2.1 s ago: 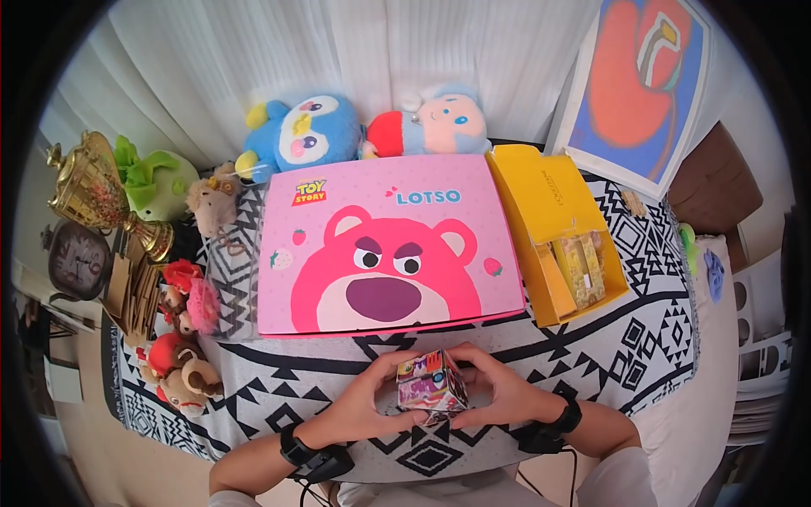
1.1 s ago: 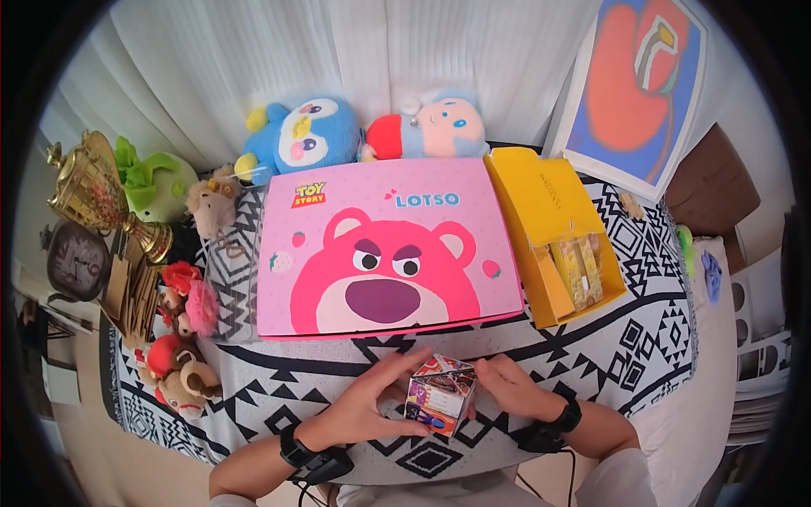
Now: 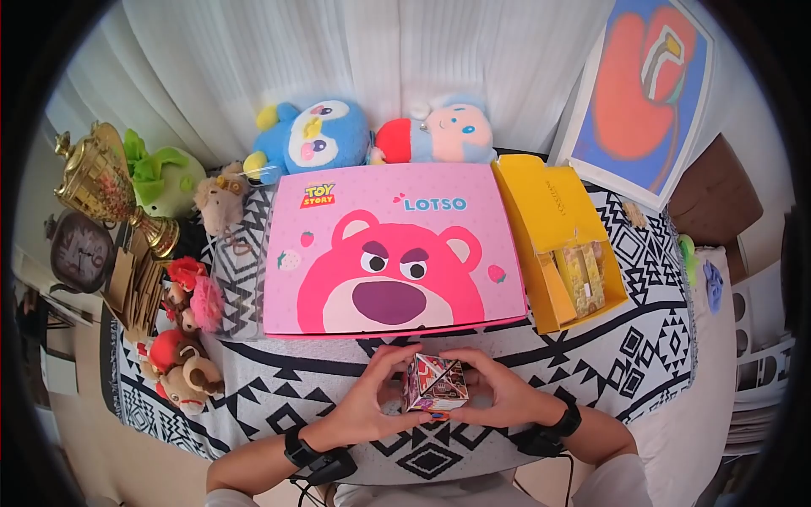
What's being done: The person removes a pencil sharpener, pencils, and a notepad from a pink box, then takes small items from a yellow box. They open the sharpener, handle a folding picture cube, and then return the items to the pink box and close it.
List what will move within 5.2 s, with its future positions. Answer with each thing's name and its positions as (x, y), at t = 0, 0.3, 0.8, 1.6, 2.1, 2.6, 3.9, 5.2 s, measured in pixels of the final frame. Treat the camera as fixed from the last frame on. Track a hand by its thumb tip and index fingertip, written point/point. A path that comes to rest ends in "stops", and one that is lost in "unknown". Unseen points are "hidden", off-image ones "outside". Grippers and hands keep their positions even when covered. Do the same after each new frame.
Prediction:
left hand: (429, 421)/(421, 346) (426, 424)/(422, 354) (419, 409)/(413, 346) (410, 411)/(418, 346) (417, 405)/(422, 347) stops
right hand: (451, 418)/(442, 355) (450, 423)/(444, 362) (458, 393)/(441, 352) (469, 379)/(453, 341) (470, 376)/(455, 353) (467, 371)/(456, 364) (455, 392)/(447, 346) (454, 397)/(446, 355)

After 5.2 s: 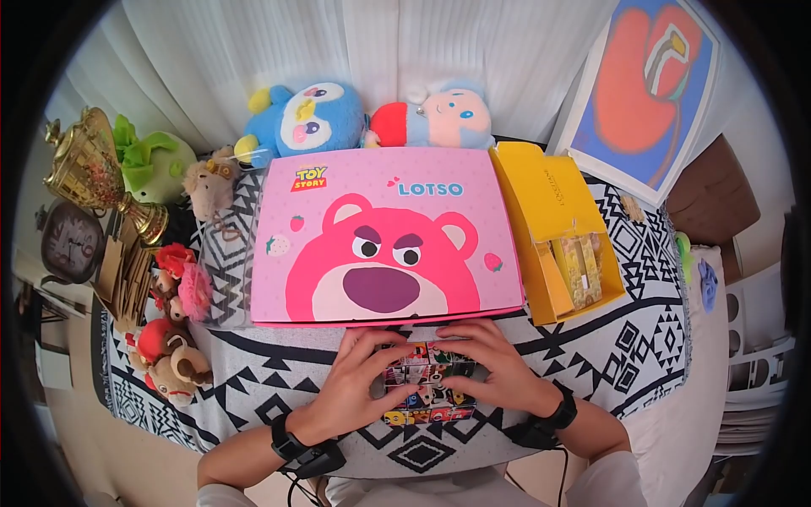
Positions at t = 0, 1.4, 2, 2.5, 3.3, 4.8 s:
left hand: (410, 393)/(414, 349) (402, 433)/(422, 344) (402, 431)/(417, 336) (413, 400)/(400, 330) (416, 412)/(418, 348) (410, 389)/(414, 354)
right hand: (448, 389)/(440, 346) (451, 425)/(429, 354) (451, 419)/(429, 356) (447, 419)/(435, 340) (458, 407)/(434, 344) (452, 400)/(459, 336)

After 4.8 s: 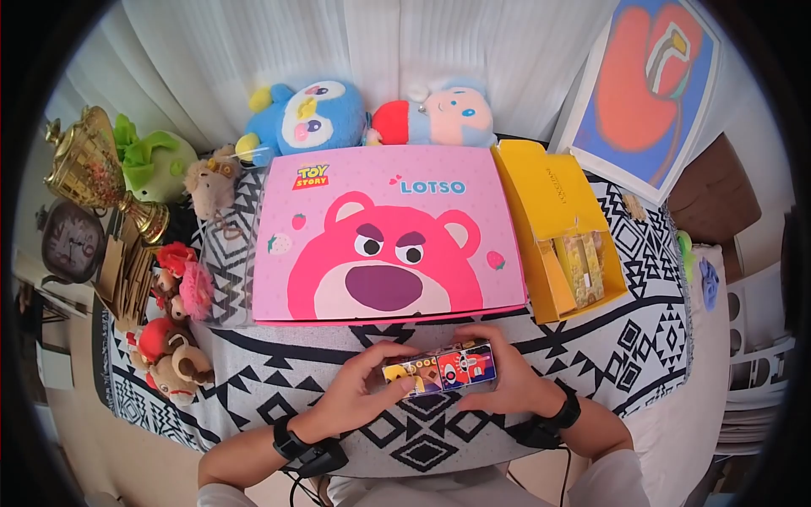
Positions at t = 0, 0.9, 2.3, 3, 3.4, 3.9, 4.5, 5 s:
colorful folding picture cube: (438, 370) (437, 371) (436, 387) (430, 378) (438, 383) (442, 375) (437, 372) (431, 369)
left hand: (413, 388)/(417, 353) (412, 393)/(411, 354) (392, 359)/(407, 347) (402, 372)/(408, 353) (412, 395)/(413, 356) (407, 397)/(409, 338) (413, 400)/(410, 340) (395, 382)/(404, 340)
right hand: (455, 398)/(461, 335) (451, 403)/(457, 343) (450, 385)/(446, 340) (456, 373)/(455, 357) (464, 365)/(462, 358) (475, 347)/(468, 331) (473, 352)/(466, 328) (467, 379)/(457, 330)

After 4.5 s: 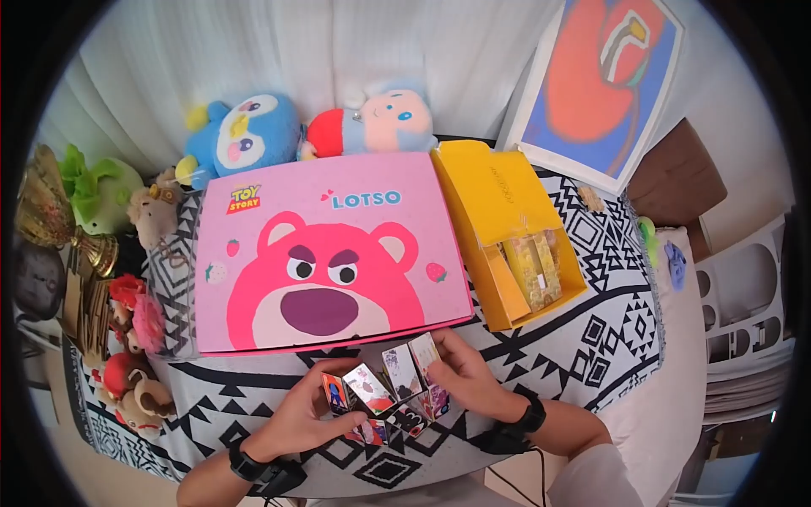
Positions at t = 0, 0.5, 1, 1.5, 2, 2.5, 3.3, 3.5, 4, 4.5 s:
colorful folding picture cube: (385, 392) (379, 390) (378, 395) (386, 410) (385, 405) (375, 406) (379, 422) stops
left hand: (364, 422)/(355, 360) (344, 405)/(348, 361) (346, 405)/(355, 365) (356, 420)/(361, 374) (350, 406)/(357, 370) (338, 384)/(363, 369) (343, 387)/(373, 379) (342, 383)/(369, 369) (357, 405)/(364, 363) (361, 411)/(364, 362)
right hand: (421, 369)/(412, 344) (416, 399)/(403, 347) (417, 395)/(399, 350) (427, 411)/(390, 374) (418, 401)/(401, 368) (412, 398)/(395, 369) (407, 395)/(386, 370) (407, 391)/(388, 358) (403, 405)/(385, 361) (403, 405)/(379, 367)

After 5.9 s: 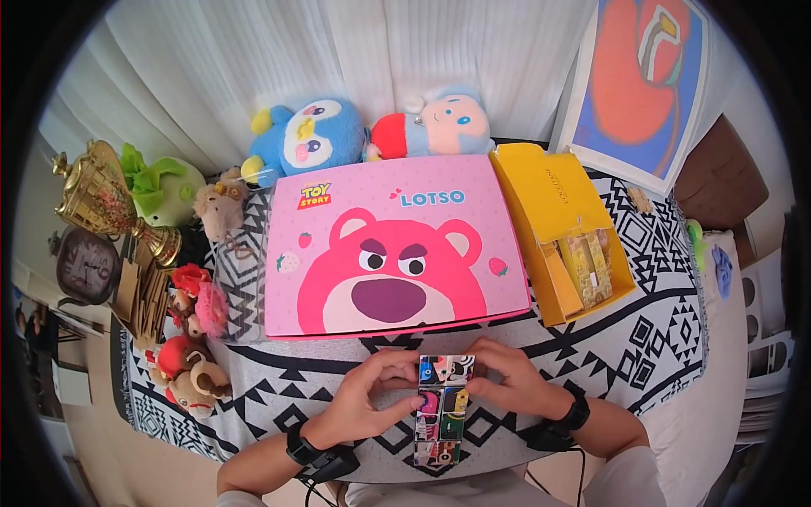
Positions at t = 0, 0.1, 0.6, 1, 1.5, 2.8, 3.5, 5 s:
colorful folding picture cube: (442, 408) (444, 395) (448, 381) (428, 403) (424, 404) (437, 376) stops
left hand: (419, 406)/(419, 357) (421, 411)/(420, 352) (423, 416)/(429, 354) (418, 398)/(436, 364) (407, 379)/(434, 366) (395, 373)/(424, 364) (396, 373)/(402, 347) (381, 364)/(403, 340)
right hand: (463, 388)/(457, 363) (465, 382)/(463, 363) (472, 370)/(467, 367) (468, 401)/(470, 374) (469, 407)/(459, 364) (489, 356)/(479, 355) (480, 359)/(471, 352) (479, 358)/(473, 335)

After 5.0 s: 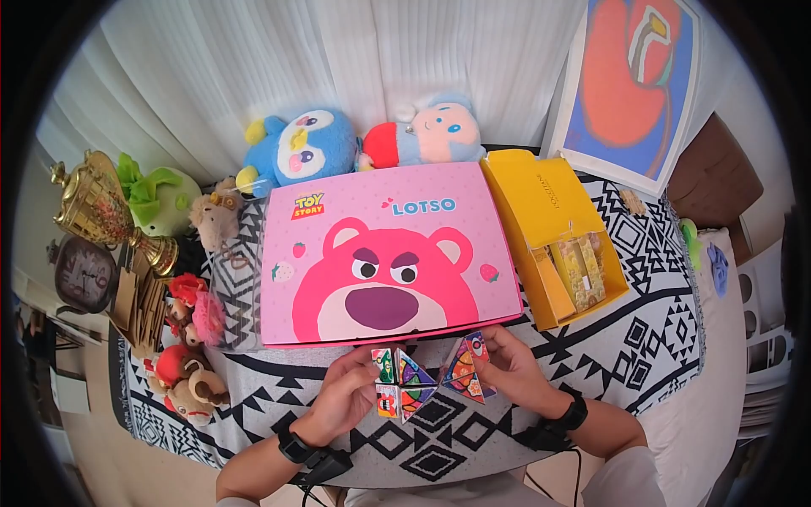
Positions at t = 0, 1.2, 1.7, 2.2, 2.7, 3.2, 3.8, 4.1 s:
colorful folding picture cube: (432, 378) (435, 387) (435, 392) (432, 394) (444, 396) (426, 387) (435, 385) (434, 390)
left hand: (376, 371)/(396, 346) (403, 389)/(414, 360) (412, 395)/(425, 371) (408, 392)/(420, 369) (425, 431)/(433, 369) (430, 432)/(414, 355) (427, 425)/(412, 345) (425, 434)/(414, 348)
right hand: (472, 363)/(466, 341) (467, 371)/(446, 348) (461, 386)/(441, 358) (459, 415)/(432, 359) (462, 422)/(444, 362) (460, 427)/(441, 343) (456, 425)/(445, 338) (458, 429)/(439, 361)

